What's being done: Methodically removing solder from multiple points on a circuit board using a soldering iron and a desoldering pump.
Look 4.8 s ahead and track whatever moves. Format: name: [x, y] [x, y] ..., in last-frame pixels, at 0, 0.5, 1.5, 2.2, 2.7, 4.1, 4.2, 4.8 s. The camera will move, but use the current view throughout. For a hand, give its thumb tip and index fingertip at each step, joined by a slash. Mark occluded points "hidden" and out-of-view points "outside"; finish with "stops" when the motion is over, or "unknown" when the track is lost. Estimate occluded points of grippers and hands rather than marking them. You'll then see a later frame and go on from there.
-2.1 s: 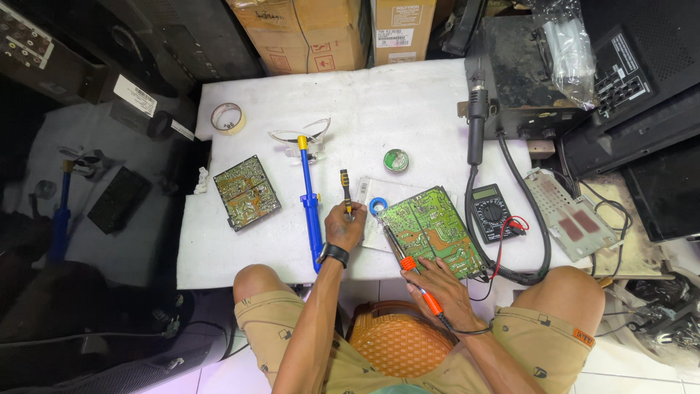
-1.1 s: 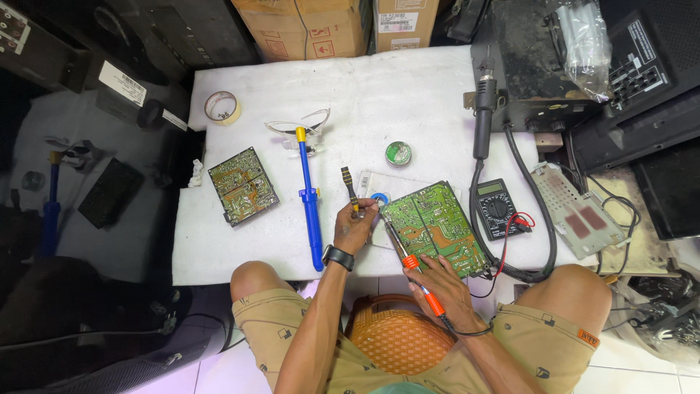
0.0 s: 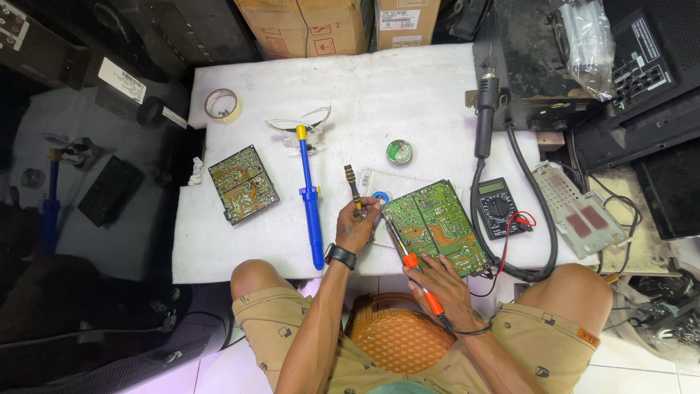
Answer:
orange soldering iron: [418, 275] [418, 274] [417, 275] [499, 255] [476, 296] [419, 276] stops
blue desoldering pump: [310, 195] [310, 195] [309, 195] [395, 303] [417, 336] [331, 204] [332, 201] [338, 192]
left hand: [378, 205]/[377, 203] [373, 202]/[371, 201] [324, 200]/[293, 185] [409, 337]/[381, 295] [449, 387]/[434, 323] [347, 211]/[329, 190] [346, 205]/[331, 187] [353, 198]/[336, 178]
right hand: [415, 282]/[406, 271] [416, 281]/[406, 272] [413, 282]/[406, 272] [506, 266]/[491, 243] [491, 310]/[466, 288] [418, 284]/[412, 269] [417, 282]/[413, 266] [414, 280]/[409, 265]

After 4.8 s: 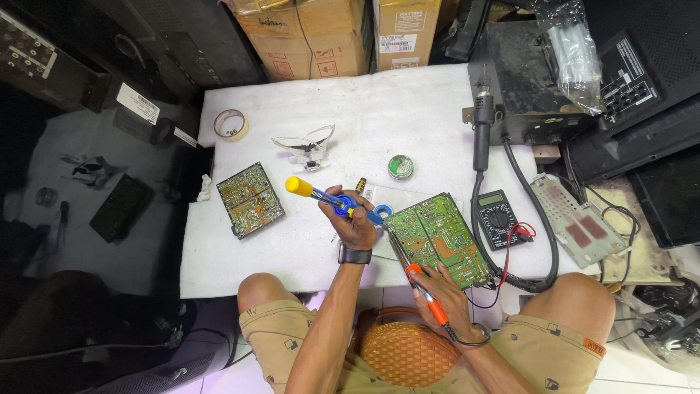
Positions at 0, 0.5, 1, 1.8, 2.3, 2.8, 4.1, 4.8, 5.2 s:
orange soldering iron: [421, 283] [421, 283] [421, 283] [433, 281] [435, 276] [515, 253] [525, 249] [529, 243] [526, 243]
blue desoldering pump: [343, 205] [346, 204] [353, 202] [313, 204] stops
large green circuit board: [436, 242] [436, 242] [436, 242] [436, 242] [439, 245] [464, 240] [474, 240] stops
left hand: [357, 211]/[340, 192] [361, 207]/[344, 191] [371, 209]/[355, 189] [328, 206]/[299, 196] [344, 211]/[327, 194] [425, 222]/[422, 211] [439, 215]/[438, 213] [454, 221]/[449, 207] [454, 220]/[444, 207]
right hand: [418, 290]/[412, 276] [419, 290]/[413, 275] [419, 289]/[413, 276] [429, 290]/[429, 270] [418, 294]/[429, 270] [490, 282]/[516, 236] [503, 279]/[522, 231] stops

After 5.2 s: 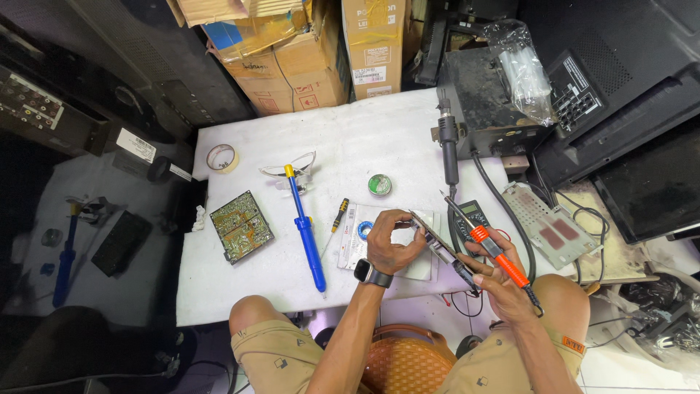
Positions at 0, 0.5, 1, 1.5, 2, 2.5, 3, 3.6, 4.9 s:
orange soldering iron: [490, 246] [487, 245] [467, 262] [421, 290] [402, 285] [404, 284] [402, 288] [396, 300] [460, 293]
blue desoldering pump: [304, 225] [304, 225] [304, 225] [304, 225] [304, 225] [304, 225] [304, 225] [304, 225] [385, 325]
large green circuit board: [443, 246] [443, 244] [432, 253] [419, 264] [399, 257] stops
left hand: [419, 229]/[409, 218] [419, 226]/[409, 217] [393, 243]/[390, 232] [370, 256]/[371, 261] [351, 244]/[352, 238] [354, 242]/[353, 237] [350, 245]/[349, 242] [343, 250]/[346, 236] [376, 334]/[365, 318]
right hand: [473, 277]/[487, 231] [469, 278]/[491, 229] [442, 298]/[467, 246] [404, 321]/[417, 281] [388, 312]/[398, 275] [390, 310]/[402, 277] [393, 312]/[399, 284] [396, 310]/[398, 286] [471, 306]/[455, 289]

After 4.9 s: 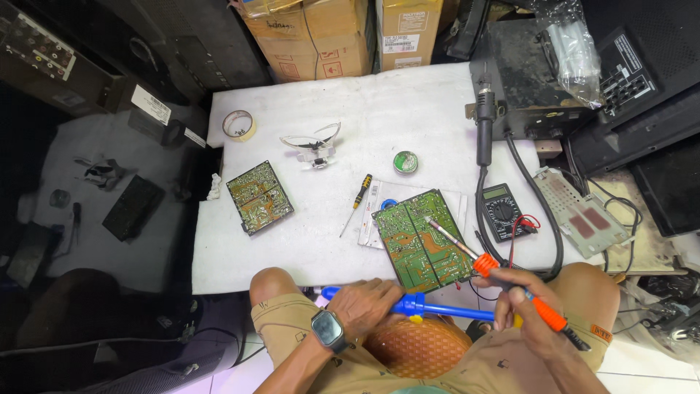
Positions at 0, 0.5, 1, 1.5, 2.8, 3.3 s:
orange soldering iron: [502, 278] [485, 265] [463, 262] [510, 233] [413, 273] [413, 273]
blue desoldering pump: [411, 305] [421, 303] [434, 305] [370, 223] [362, 212] [361, 211]
left hand: [409, 313]/[397, 297] [432, 329]/[413, 290] [466, 344]/[454, 284] [388, 222]/[377, 215] [371, 213]/[372, 212] [371, 212]/[373, 212]
right hand: [515, 292]/[495, 273] [493, 276]/[478, 260] [470, 269]/[455, 258] [506, 244]/[512, 214] [409, 277]/[412, 259] [407, 277]/[413, 259]

